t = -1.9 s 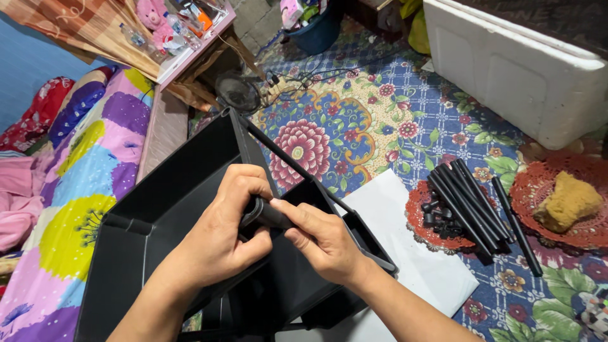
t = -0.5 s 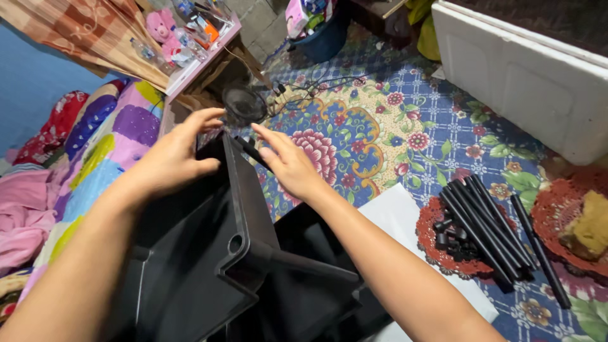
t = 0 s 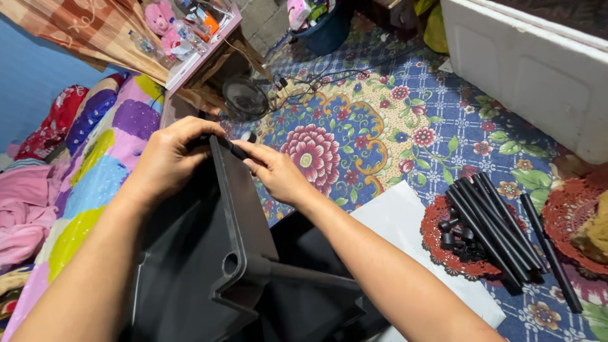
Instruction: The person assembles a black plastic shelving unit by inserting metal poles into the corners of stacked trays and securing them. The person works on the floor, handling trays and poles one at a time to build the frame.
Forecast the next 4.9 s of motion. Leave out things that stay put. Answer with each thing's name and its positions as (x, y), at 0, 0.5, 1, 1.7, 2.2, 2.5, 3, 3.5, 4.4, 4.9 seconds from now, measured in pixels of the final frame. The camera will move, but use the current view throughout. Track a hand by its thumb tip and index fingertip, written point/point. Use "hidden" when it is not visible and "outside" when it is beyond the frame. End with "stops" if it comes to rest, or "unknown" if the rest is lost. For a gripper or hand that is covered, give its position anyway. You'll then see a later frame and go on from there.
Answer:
black three-tier plastic shelving unit: (242, 266) (241, 269) (242, 276) (204, 324) (248, 324) (240, 316) (242, 314) (238, 313) (208, 276) (246, 221)
left hand: (211, 153)/(217, 133) (214, 155)/(222, 133) (213, 158)/(223, 135) (128, 262)/(139, 226) (94, 327)/(112, 303) (98, 320)/(117, 294) (102, 322)/(122, 298) (98, 308)/(93, 287) (313, 175)/(327, 166) (311, 199)/(335, 165)
right hand: (244, 161)/(233, 140) (249, 163)/(234, 144) (248, 163)/(238, 148) (402, 248)/(391, 237) (343, 255)/(340, 239) (314, 238)/(311, 222) (319, 236)/(314, 224) (319, 231)/(323, 226) (290, 261)/(288, 282) (294, 271)/(286, 273)

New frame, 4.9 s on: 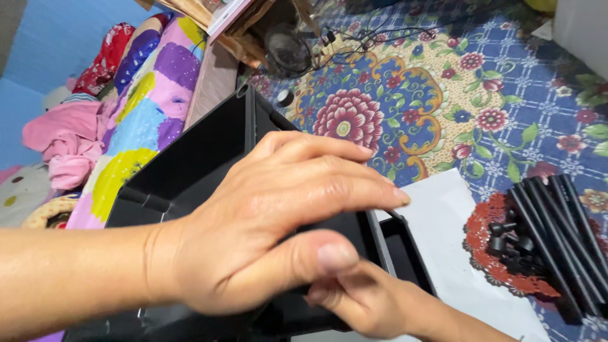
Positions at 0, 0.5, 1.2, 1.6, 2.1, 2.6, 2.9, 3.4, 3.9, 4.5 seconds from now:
black three-tier plastic shelving unit: (257, 233) (286, 216) (275, 234) (275, 236) (267, 228) (280, 232) (289, 233) (292, 227) (272, 230) (273, 208)
left hand: (340, 254)/(387, 193) (342, 263)/(380, 198) (304, 211)/(328, 185) (281, 265)/(312, 197) (303, 245)/(262, 168) (290, 225)/(285, 228) (284, 239)/(293, 226) (283, 239)/(294, 220) (264, 152)/(258, 184) (295, 77)/(273, 121)
right hand: (313, 290)/(305, 283) (309, 297)/(295, 295) (325, 290)/(315, 291) (332, 291)/(315, 285) (321, 274)/(321, 259) (322, 276)/(327, 269) (322, 280)/(330, 279) (318, 277)/(329, 280) (332, 215)/(330, 207) (303, 143)/(307, 159)

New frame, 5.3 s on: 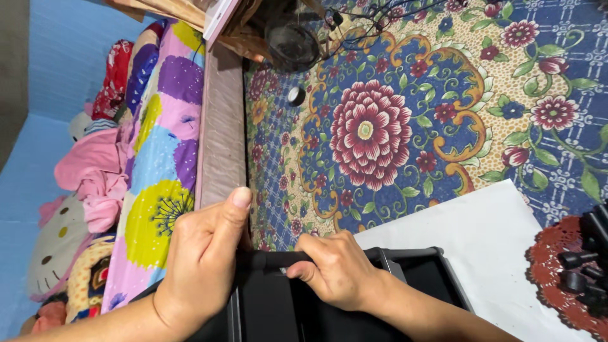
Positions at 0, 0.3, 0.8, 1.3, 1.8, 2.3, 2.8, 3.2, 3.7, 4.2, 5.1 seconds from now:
black three-tier plastic shelving unit: (285, 309) (289, 311) (285, 319) (286, 323) (282, 324) (284, 332) outside (272, 339) outside outside outside
left hand: (237, 194)/(235, 243) (245, 198)/(244, 240) (239, 285)/(272, 247) (235, 291)/(264, 262) (235, 297)/(266, 270) (238, 295)/(264, 269) outside/(129, 273) outside/(120, 320) outside outside outside
right hand: (286, 272)/(306, 259) (292, 269)/(304, 259) (299, 278)/(311, 266) (300, 282)/(317, 275) (301, 285)/(321, 281) (298, 288)/(314, 278) (314, 311)/(316, 281) outside outside (300, 320)/(305, 287) outside

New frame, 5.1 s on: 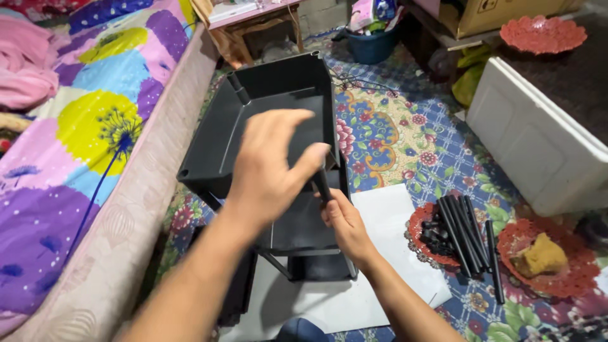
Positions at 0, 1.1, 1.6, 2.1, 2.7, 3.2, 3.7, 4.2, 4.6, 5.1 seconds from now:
black three-tier plastic shelving unit: (285, 171) (310, 144) (310, 143) (312, 145) (314, 147) (275, 159) (281, 173) (282, 170) (282, 156) (292, 158)
left hand: (313, 153)/(301, 123) (333, 175)/(343, 166) (316, 201)/(331, 147) (309, 194)/(332, 162) (308, 192)/(333, 160) (235, 116)/(228, 78) (205, 134)/(218, 139) (254, 148)/(242, 148) (234, 141)/(225, 140) (320, 148)/(285, 157)
right hand: (329, 199)/(314, 196) (326, 200)/(319, 215) (321, 192)/(320, 223) (327, 194)/(316, 215) (325, 194)/(322, 218) (303, 230)/(312, 216) (332, 211)/(337, 204) (350, 156)/(356, 151) (319, 191)/(317, 184) (304, 199)/(306, 201)

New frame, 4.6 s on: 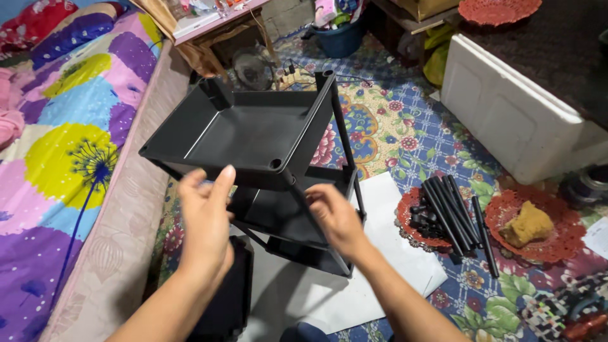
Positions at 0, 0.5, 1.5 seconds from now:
black three-tier plastic shelving unit: (275, 171) (289, 171) (293, 158)
left hand: (225, 163)/(216, 163) (311, 160)/(278, 172) (293, 170)/(270, 179)
right hand: (316, 201)/(313, 194) (302, 212)/(304, 213) (304, 207)/(300, 199)

